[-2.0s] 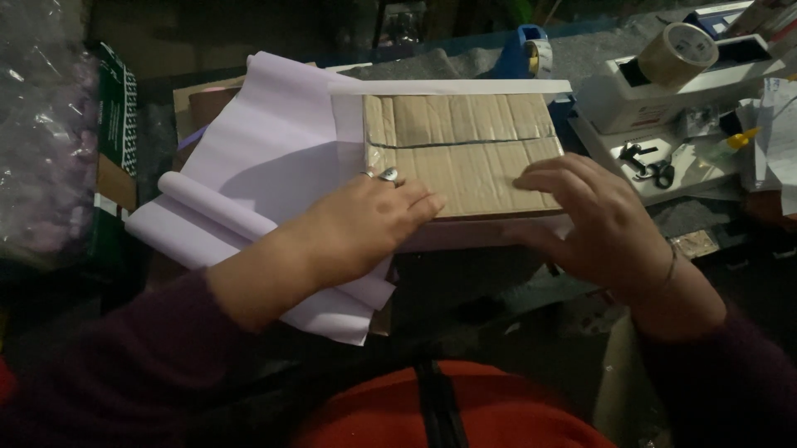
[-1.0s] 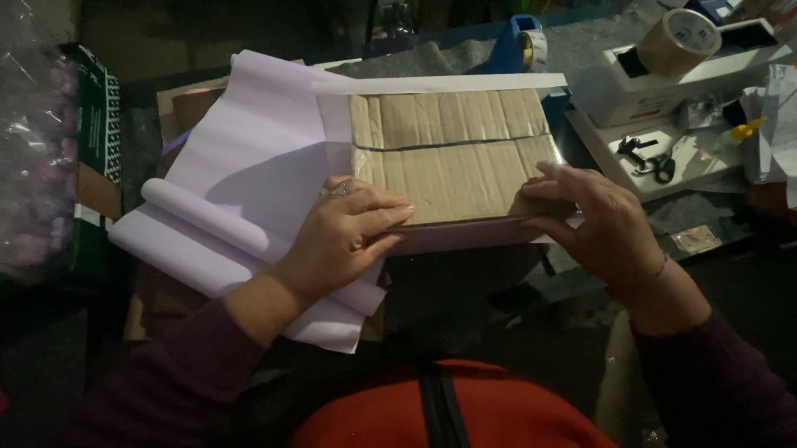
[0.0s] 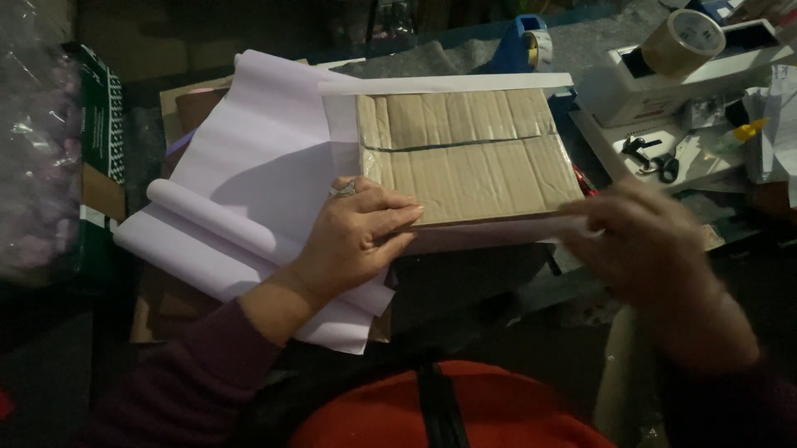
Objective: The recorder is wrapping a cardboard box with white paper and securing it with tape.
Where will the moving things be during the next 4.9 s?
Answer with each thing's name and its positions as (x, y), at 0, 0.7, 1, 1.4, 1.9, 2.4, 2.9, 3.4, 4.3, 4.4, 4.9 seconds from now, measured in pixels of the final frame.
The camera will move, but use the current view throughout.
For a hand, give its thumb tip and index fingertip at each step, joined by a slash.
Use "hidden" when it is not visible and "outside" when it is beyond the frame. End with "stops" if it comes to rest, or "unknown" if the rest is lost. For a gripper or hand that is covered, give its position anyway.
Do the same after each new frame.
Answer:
white wrapping paper sheet: (467, 235) (453, 239) (452, 239) (452, 237) (447, 237) (450, 237) (446, 240) (466, 237) (468, 240) (463, 239) (487, 228)
left hand: (411, 239)/(418, 212) (412, 241)/(420, 215) (413, 242)/(421, 215) (412, 241)/(420, 214) (411, 240)/(419, 215) (412, 240)/(419, 216) (411, 239)/(419, 214) (406, 240)/(417, 211) (411, 242)/(419, 218) (413, 242)/(421, 218) (376, 237)/(377, 174)
right hand: (559, 237)/(566, 216) (482, 241)/(490, 235) (482, 240)/(488, 238) (488, 233)/(490, 232) (463, 241)/(488, 195) (476, 227)/(485, 201) (463, 234)/(489, 202) (494, 158)/(510, 146) (477, 229)/(448, 191) (477, 227)/(458, 190) (633, 199)/(647, 154)

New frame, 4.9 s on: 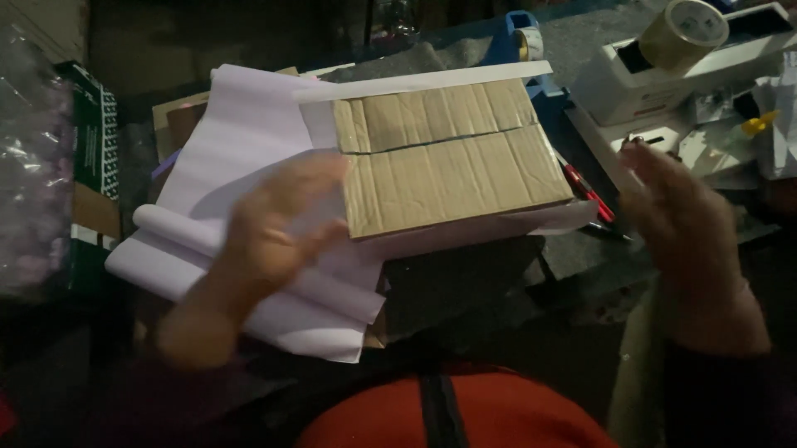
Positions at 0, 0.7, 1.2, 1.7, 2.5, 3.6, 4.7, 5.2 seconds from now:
cardboard box: (446, 158) (444, 154) (439, 150) (428, 144) (381, 92) (431, 102) (431, 120) (433, 117)
white wrapping paper sheet: (467, 233) (452, 232) (447, 229) (434, 222) (402, 183) (528, 166) (526, 187) (527, 186)
left hand: (356, 246)/(354, 183) (338, 240)/(328, 235) (323, 221)/(322, 215) (313, 207)/(298, 180) (203, 145)/(239, 145) (430, 244)/(439, 157) (442, 213)/(441, 168) (441, 214)/(441, 171)
right hand: (625, 198)/(637, 151) (572, 203)/(571, 201) (566, 190)/(563, 187) (556, 186)/(545, 171) (470, 154)/(491, 121) (434, 213)/(441, 201) (446, 268)/(438, 249) (447, 264)/(435, 241)

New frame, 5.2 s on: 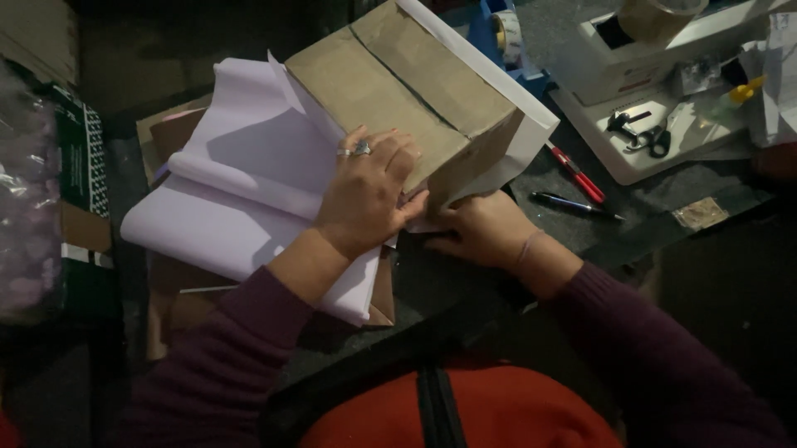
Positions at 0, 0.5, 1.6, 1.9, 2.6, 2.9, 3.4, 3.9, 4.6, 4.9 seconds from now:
white wrapping paper sheet: (506, 162) (505, 162) (510, 156) (512, 141) (511, 137) (512, 138) (513, 138) (514, 136) stops
right hand: (435, 249)/(422, 227) (459, 259)/(450, 234) (517, 162)/(517, 145) (506, 173)/(502, 161) (506, 192)/(493, 168) (500, 199)/(487, 169) (501, 200)/(485, 183) (515, 174)/(499, 161) (510, 172)/(493, 163) (503, 156)/(502, 153)

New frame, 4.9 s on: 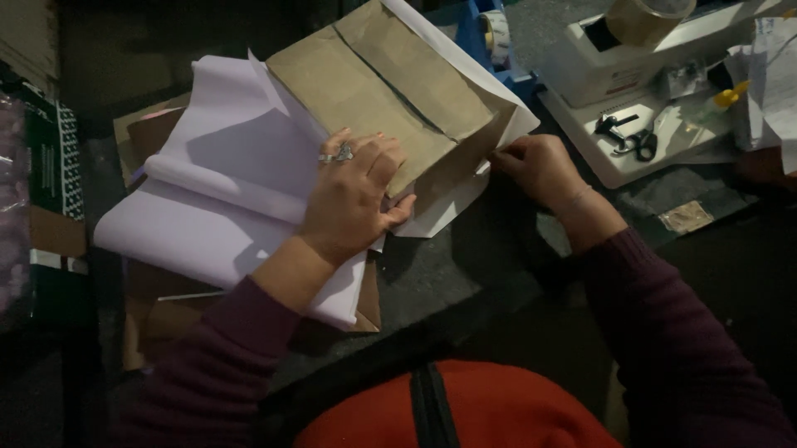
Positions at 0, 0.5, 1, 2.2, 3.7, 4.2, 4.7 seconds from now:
white wrapping paper sheet: (504, 134) (505, 118) (503, 113) (503, 112) (500, 110) stops
left hand: (412, 200)/(402, 160) (412, 204)/(401, 165) (413, 202)/(405, 160) (411, 202)/(403, 160) (414, 205)/(405, 160) (414, 203)/(406, 159) (420, 193)/(424, 139)
right hand: (495, 160)/(494, 156) (501, 142)/(496, 119) (516, 112)/(517, 92) (513, 103)/(517, 108) (517, 91)/(517, 93) (510, 91)/(510, 88) (508, 90)/(509, 75)

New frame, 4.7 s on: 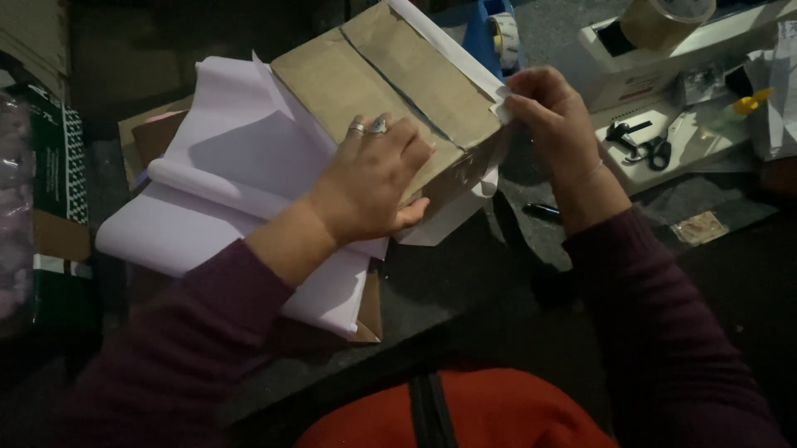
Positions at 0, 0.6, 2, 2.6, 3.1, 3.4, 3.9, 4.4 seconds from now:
strip of clear tape: hidden hidden hidden (526, 85) (533, 93) (535, 91) (512, 93) (491, 101)
left hand: (423, 202)/(426, 149) (418, 221)/(442, 138) (483, 187)/(492, 111) (483, 184)/(489, 109) (481, 183)/(492, 108) (476, 181)/(491, 109) (475, 182)/(481, 113) (477, 185)/(481, 115)
right hand: (513, 99)/(513, 84) (505, 100)/(495, 98) (547, 91)/(523, 74) (550, 70)/(542, 77) (534, 98)/(534, 104) (534, 101)/(540, 104) (522, 92)/(523, 98) (506, 93)/(497, 102)

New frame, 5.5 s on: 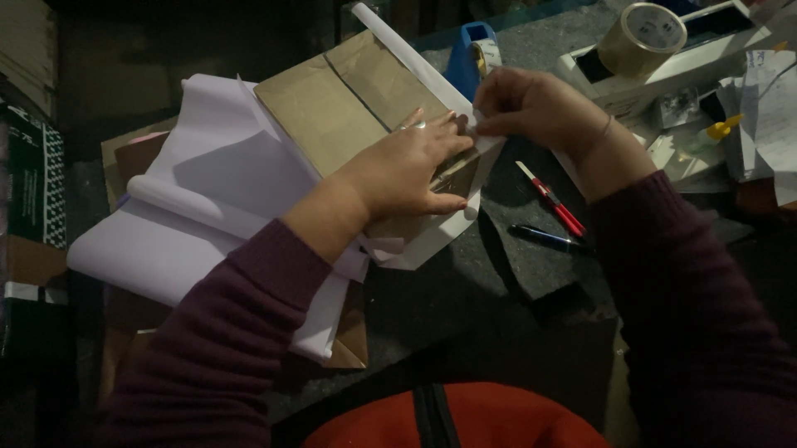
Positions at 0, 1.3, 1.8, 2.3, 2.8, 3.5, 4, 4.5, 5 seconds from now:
strip of clear tape: hidden hidden hidden hidden hidden (512, 101) (520, 112) (527, 121) (542, 134)
left hand: (462, 208)/(469, 142) (482, 175)/(464, 89) (474, 146)/(463, 104) (398, 246)/(407, 171) (396, 225)/(401, 176) (395, 223)/(401, 176) (395, 222)/(399, 175) (399, 224)/(405, 176) (401, 220)/(406, 174)
right hand: (483, 129)/(476, 110) (534, 90)/(518, 97) (406, 247)/(412, 227) (403, 224)/(408, 212) (565, 100)/(560, 111) (540, 113)/(515, 95) (535, 114)/(529, 125) (528, 122)/(531, 125) (552, 135)/(549, 136)

